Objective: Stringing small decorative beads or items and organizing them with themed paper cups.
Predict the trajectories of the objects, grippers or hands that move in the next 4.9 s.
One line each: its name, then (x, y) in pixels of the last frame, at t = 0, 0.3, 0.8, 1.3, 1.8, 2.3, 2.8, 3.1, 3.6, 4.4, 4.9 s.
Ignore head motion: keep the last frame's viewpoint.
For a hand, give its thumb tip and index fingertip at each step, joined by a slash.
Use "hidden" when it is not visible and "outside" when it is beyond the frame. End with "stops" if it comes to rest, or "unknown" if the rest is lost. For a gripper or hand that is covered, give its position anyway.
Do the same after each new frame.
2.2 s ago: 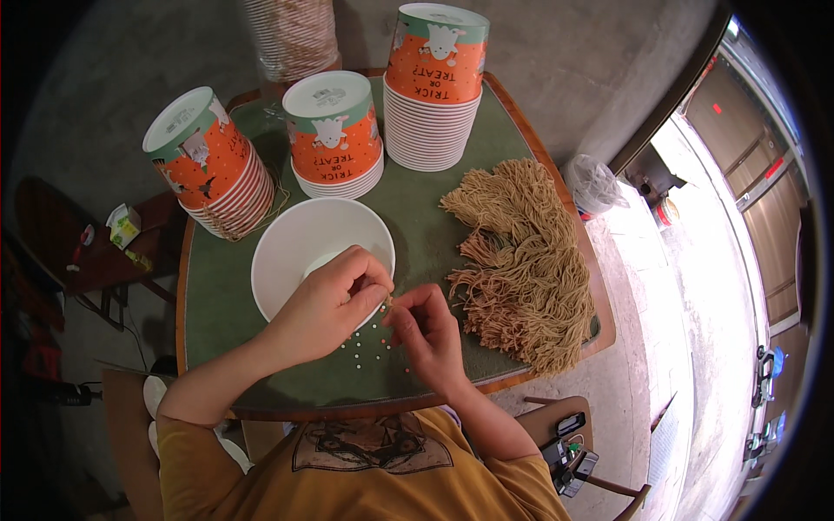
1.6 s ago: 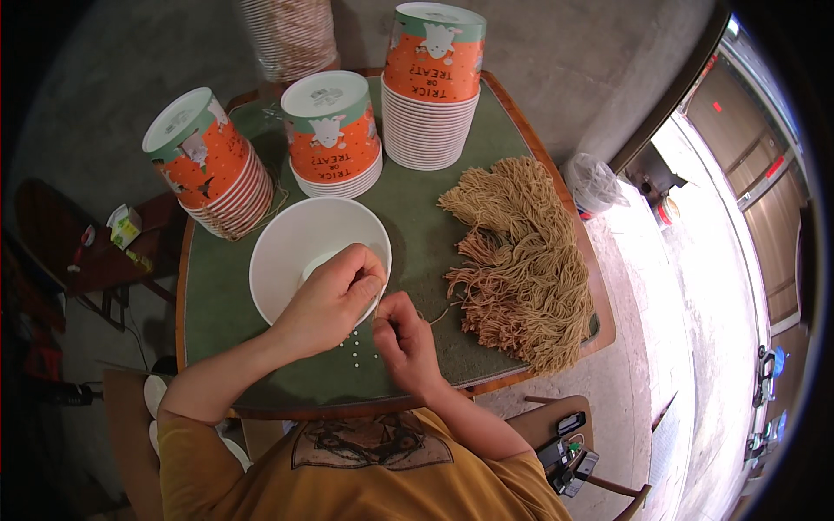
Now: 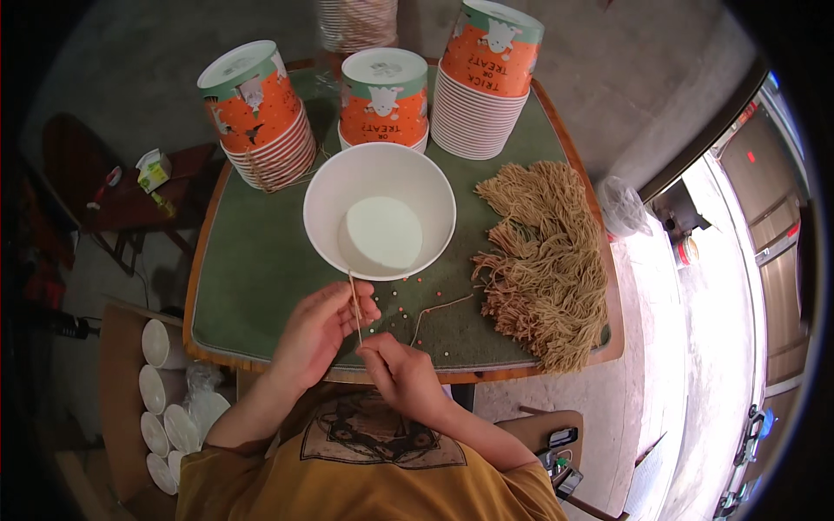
orange Halloween paper bucket: (379, 212) (355, 213) (354, 210) (353, 207) (347, 222) (307, 209) (309, 200) (314, 198) (319, 198) (325, 195) (330, 205)
tan twine strand: (362, 341) (361, 335) (343, 341) (388, 348) (389, 222) (356, 198) (343, 167) (350, 184) (353, 193) (368, 206) (399, 216)
left hand: (347, 288)/(361, 295) (353, 305)/(361, 307) (332, 264)/(348, 266) (390, 335)/(400, 310) (307, 213)/(284, 222) (311, 274)/(319, 254) (289, 227)/(303, 213) (302, 231)/(318, 220) (317, 234)/(333, 223) (334, 249)/(348, 238) (365, 276)/(364, 244)
right hand: (366, 356)/(365, 349) (364, 355)/(365, 347) (351, 362)/(352, 355) (402, 373)/(402, 354) (536, 258)/(523, 257) (391, 244)/(379, 221) (368, 225)/(356, 200) (363, 237)/(348, 210) (371, 248)/(353, 220) (384, 261)/(366, 237) (425, 236)/(409, 224)

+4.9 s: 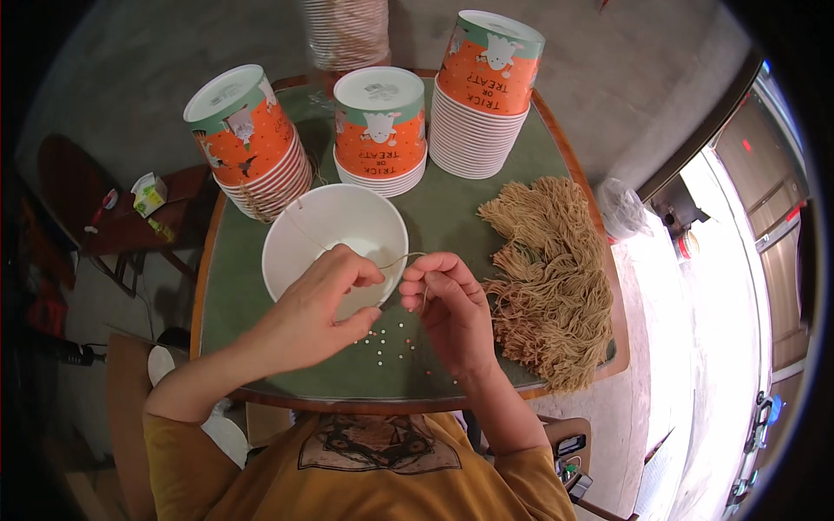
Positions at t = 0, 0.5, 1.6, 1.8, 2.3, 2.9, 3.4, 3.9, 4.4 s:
tan twine strand: (407, 255) (427, 244) (386, 255) (384, 254) (384, 252) (391, 259) (391, 261) (389, 262) (397, 267)
left hand: (375, 317)/(372, 285) (393, 323)/(391, 308) (340, 302)/(362, 270) (345, 300)/(365, 266) (344, 301)/(366, 263) (365, 292)/(374, 285) (373, 301)/(372, 293) (366, 296)/(363, 294) (384, 273)/(385, 276)
right hand: (433, 276)/(417, 264) (457, 266)/(446, 254) (392, 311)/(403, 314) (388, 305)/(398, 308) (384, 304)/(391, 305) (385, 307)/(392, 306) (388, 306)/(395, 308) (386, 307)/(393, 305) (406, 293)/(409, 278)

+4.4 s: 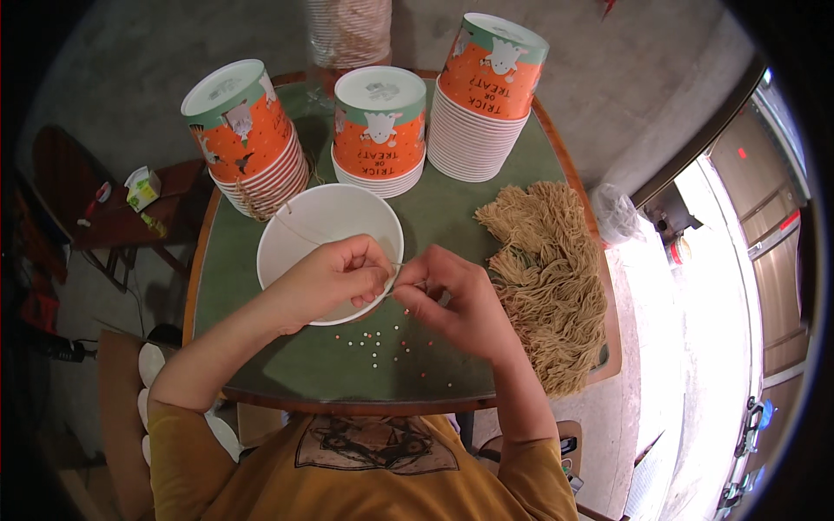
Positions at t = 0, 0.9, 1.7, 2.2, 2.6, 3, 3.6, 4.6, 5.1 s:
tan twine strand: (395, 270) (409, 264) (397, 277) (403, 285) (394, 288) (391, 293) (389, 290) (386, 292) (393, 286)
left hand: (382, 276)/(382, 279) (395, 277)/(397, 284) (380, 279)/(383, 268) (386, 283)/(392, 269) (380, 294)/(388, 281) (375, 292)/(371, 284) (371, 289)/(375, 276) (377, 293)/(372, 285) (383, 294)/(388, 258)
right hand: (403, 296)/(407, 282) (405, 299)/(413, 287) (397, 304)/(394, 291) (396, 291)/(407, 284) (392, 299)/(402, 290) (392, 298)/(400, 298) (390, 306)/(402, 300) (388, 306)/(400, 300) (392, 293)/(402, 293)

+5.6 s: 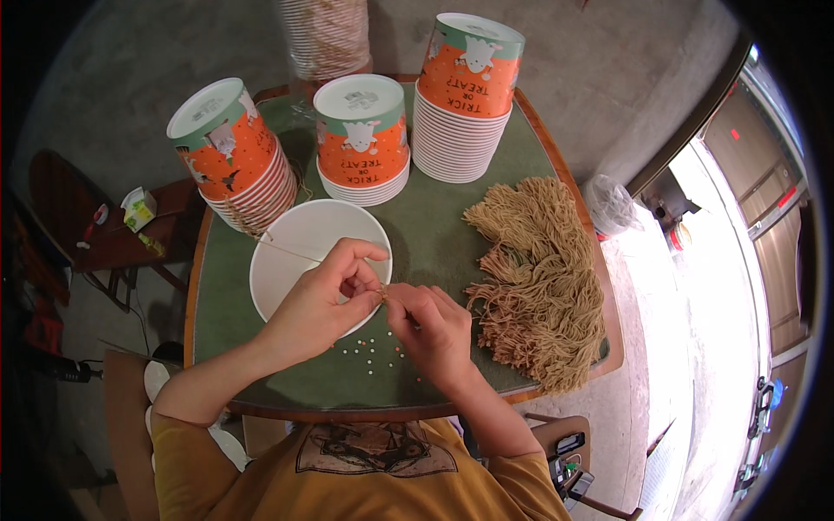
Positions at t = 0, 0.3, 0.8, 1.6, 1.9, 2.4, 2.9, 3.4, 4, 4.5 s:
tan twine strand: (379, 290) (380, 296) (387, 299) (376, 306) (377, 313) (376, 317) (364, 311) (370, 311) (349, 317) (379, 276)
left hand: (376, 299)/(383, 259) (381, 304)/(390, 262) (375, 302)/(377, 289) (372, 297)/(366, 294) (369, 297)/(363, 295) (369, 320)/(363, 311) (301, 337)/(297, 321) (351, 356)/(356, 351) (316, 322)/(323, 321) (301, 323)/(304, 318)
right hand: (396, 303)/(397, 292) (391, 305)/(396, 295) (395, 312)/(401, 304) (378, 327)/(382, 325) (370, 333)/(379, 327) (371, 335)/(379, 328) (366, 361)/(356, 352) (376, 370)/(361, 357) (367, 382)/(348, 370) (401, 330)/(372, 315)

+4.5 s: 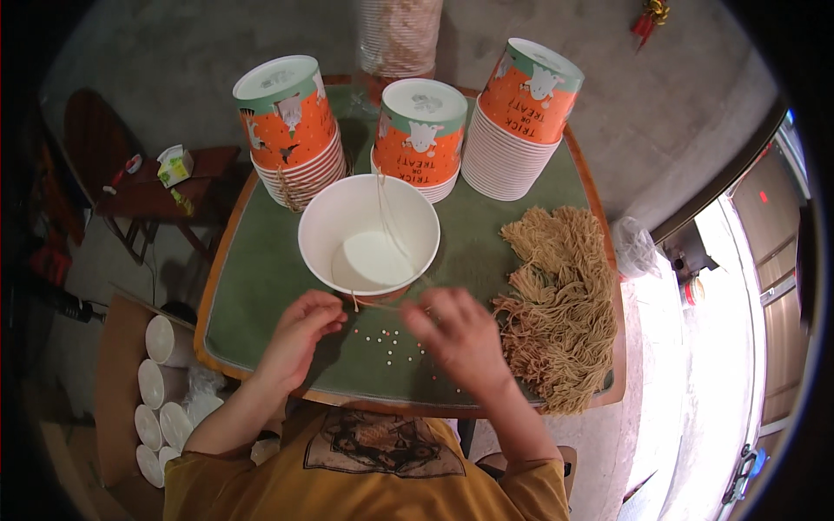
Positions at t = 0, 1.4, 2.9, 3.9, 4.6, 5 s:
orange Halloween paper bucket: (369, 238) (257, 50) (286, 109) stops
orange Halloween paper bucket: (420, 133) (420, 133) (420, 133) (414, 134) (418, 101) (454, 136)
tan twine strand: (417, 272) (296, 100) (326, 198) (326, 198) (326, 198) hidden
left hand: (331, 304)/(334, 299) (231, 62)/(202, 23) (268, 118)/(238, 81) (276, 176)/(267, 150) (402, 222)/(402, 184) (399, 166)/(403, 133)
right hand: (429, 327)/(406, 307) (335, 48)/(326, 54) (330, 138)/(341, 118) (402, 126)/(408, 100) (439, 86)/(447, 80) (517, 214)/(520, 207)

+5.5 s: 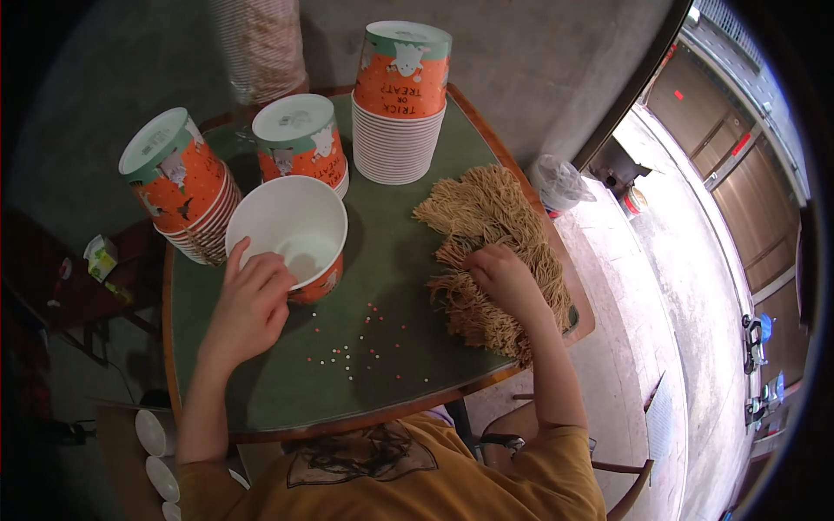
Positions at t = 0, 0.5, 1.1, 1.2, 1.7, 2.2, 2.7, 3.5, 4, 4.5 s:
orange Halloween paper bucket: (289, 238) (290, 240) (290, 240) (290, 240) (290, 240) (288, 248) (287, 253) (294, 260) (291, 260) (298, 257)
tan twine strand: hidden hidden (366, 326) (368, 326) (400, 324) (375, 319) (369, 312) (369, 320) (370, 316) (348, 290)
left hand: (279, 298)/(289, 285) (280, 311)/(294, 290) (343, 343)/(351, 334) (328, 345)/(331, 344) (327, 334)/(309, 333) (295, 298)/(293, 283) (302, 295)/(309, 267) (319, 296)/(327, 283) (330, 296)/(326, 294) (331, 270)/(333, 272)
right hand: (477, 267)/(475, 263) (486, 273)/(487, 267) (387, 328)/(383, 318) (396, 325)/(396, 315) (330, 342)/(333, 330) (343, 317)/(354, 311) (346, 299)/(349, 301) (345, 309)/(351, 308) (341, 313)/(351, 304) (363, 303)/(367, 293)

